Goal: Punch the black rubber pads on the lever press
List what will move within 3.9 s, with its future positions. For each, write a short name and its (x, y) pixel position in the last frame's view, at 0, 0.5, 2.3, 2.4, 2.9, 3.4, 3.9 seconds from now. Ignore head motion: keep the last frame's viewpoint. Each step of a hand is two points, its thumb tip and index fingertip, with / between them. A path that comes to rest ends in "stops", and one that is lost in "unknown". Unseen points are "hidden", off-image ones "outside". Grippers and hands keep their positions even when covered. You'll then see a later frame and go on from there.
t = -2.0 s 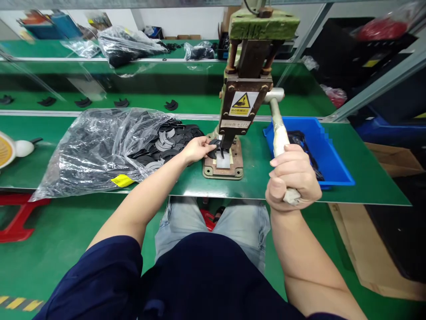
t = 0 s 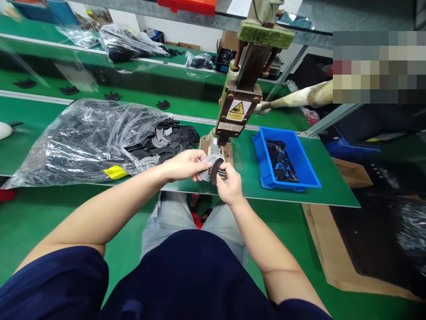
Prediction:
curved black rubber pad: (207, 168) (212, 173) (201, 107) stops
thin black strip: hidden hidden hidden hidden (269, 159) (220, 180) (211, 163)
left hand: (218, 166)/(204, 167) (213, 167)/(202, 171) (189, 192)/(188, 180) (193, 192)/(191, 180) (202, 175)/(202, 175) (218, 185)/(219, 179) (208, 165)/(210, 163)

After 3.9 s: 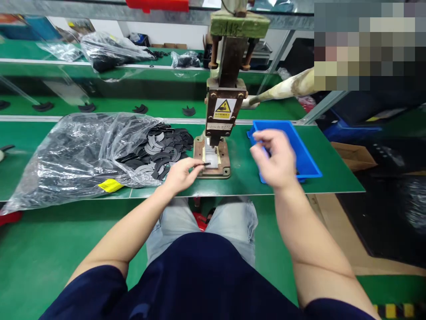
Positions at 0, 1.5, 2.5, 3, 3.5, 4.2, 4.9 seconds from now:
tape-wrapped press lever: (300, 84) (259, 139) stops
curved black rubber pad: hidden hidden hidden (170, 145) (201, 148) (207, 150) (209, 150)
left hand: (203, 167)/(204, 165) (160, 157)/(157, 151) (162, 162)/(163, 153) (178, 148)/(174, 147) (205, 147)/(199, 149) (212, 151)/(206, 149) (178, 156)/(176, 152)
right hand: (255, 149)/(255, 137) (254, 173)/(255, 178) stops

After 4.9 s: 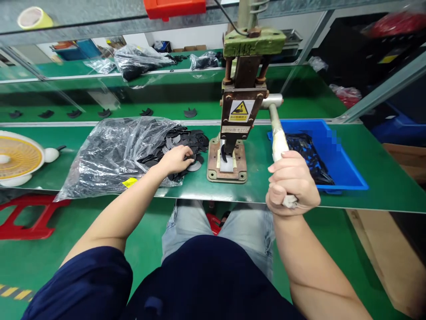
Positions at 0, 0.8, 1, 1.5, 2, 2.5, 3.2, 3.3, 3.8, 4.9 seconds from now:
tape-wrapped press lever: (279, 142) (279, 142) (278, 142) (276, 143) (275, 143) (275, 142) (340, 102) (341, 72) (344, 77) (344, 77)
curved black rubber pad: (224, 155) (224, 155) (224, 155) (224, 155) (224, 155) (224, 155) (216, 158) (210, 161) (218, 186) (218, 175)
curved black rubber pad: hidden (177, 140) (199, 154) (214, 147) (218, 151) (219, 152) (210, 156) (205, 160) (214, 181) (216, 183)
left hand: (192, 159)/(191, 155) (182, 149)/(181, 151) (198, 152)/(195, 152) (218, 149)/(212, 150) (221, 151)/(214, 153) (224, 153)/(214, 152) (213, 154)/(204, 157) (207, 157)/(197, 161) (213, 182)/(203, 183) (216, 177)/(208, 176)
right hand: (271, 184)/(274, 189) (273, 184)/(275, 189) (273, 184)/(274, 188) (273, 184)/(274, 188) (273, 184)/(274, 188) (273, 184)/(276, 189) (324, 145)/(408, 56) (314, 127)/(375, 68) (211, 187)/(214, 182) (221, 187)/(219, 181)

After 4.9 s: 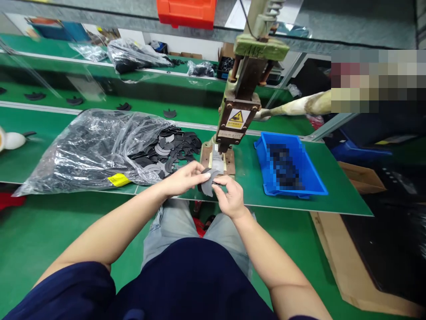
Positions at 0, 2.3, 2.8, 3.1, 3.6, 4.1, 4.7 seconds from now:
tape-wrapped press lever: (319, 103) (319, 103) (319, 103) (319, 103) (319, 103) (335, 101) (268, 153)
curved black rubber pad: (208, 183) (195, 116) stops
thin black strip: hidden hidden (244, 199) (230, 202) (217, 176) (219, 157) (218, 157)
left hand: (211, 176)/(202, 175) (210, 175)/(204, 176) (206, 174)/(201, 177) (222, 204)/(216, 194) (211, 177)/(210, 175) (214, 158)/(217, 158) (214, 158)/(216, 155)

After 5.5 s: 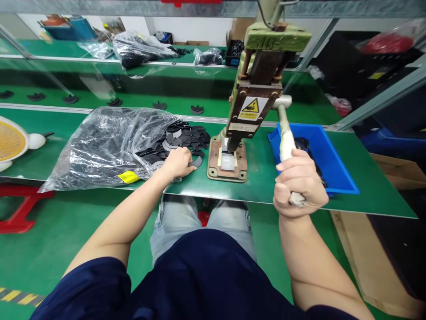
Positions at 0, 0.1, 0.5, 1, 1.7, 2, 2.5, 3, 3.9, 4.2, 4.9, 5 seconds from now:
curved black rubber pad: (196, 163) (198, 164) (209, 157) (219, 152) (223, 153) (224, 153) (228, 154) stops
curved black rubber pad: hidden hidden hidden hidden hidden hidden hidden (202, 160) (208, 150) (219, 148) stops
left hand: (195, 169)/(190, 164) (195, 169)/(191, 164) (204, 157)/(205, 155) (225, 146)/(215, 151) (231, 153)/(225, 150) (233, 153)/(228, 150) (196, 146)/(196, 145) (201, 160)/(204, 156) (213, 145)/(208, 151) (224, 149)/(217, 150) stops

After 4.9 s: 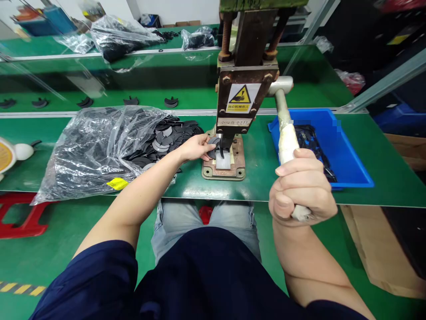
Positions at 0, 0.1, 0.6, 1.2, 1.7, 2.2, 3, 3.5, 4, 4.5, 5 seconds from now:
tape-wrapped press lever: (288, 140) (288, 142) (287, 140) outside outside stops
curved black rubber pad: (222, 150) (222, 150) (222, 150) (221, 149) (220, 173) (214, 177) (212, 174) hidden hidden hidden hidden
curved black rubber pad: (214, 146) (214, 146) (213, 147) (212, 149) (206, 171) (204, 176) (208, 179) (205, 175) (202, 101) stops
left hand: (219, 147)/(209, 146) (219, 147)/(209, 146) (220, 148)/(212, 147) (219, 147)/(213, 147) (216, 169)/(204, 169) (218, 173)/(203, 173) (212, 177)/(201, 181) (213, 170)/(206, 173) (202, 104)/(199, 105) (195, 133)/(191, 131) (198, 180)/(198, 177)

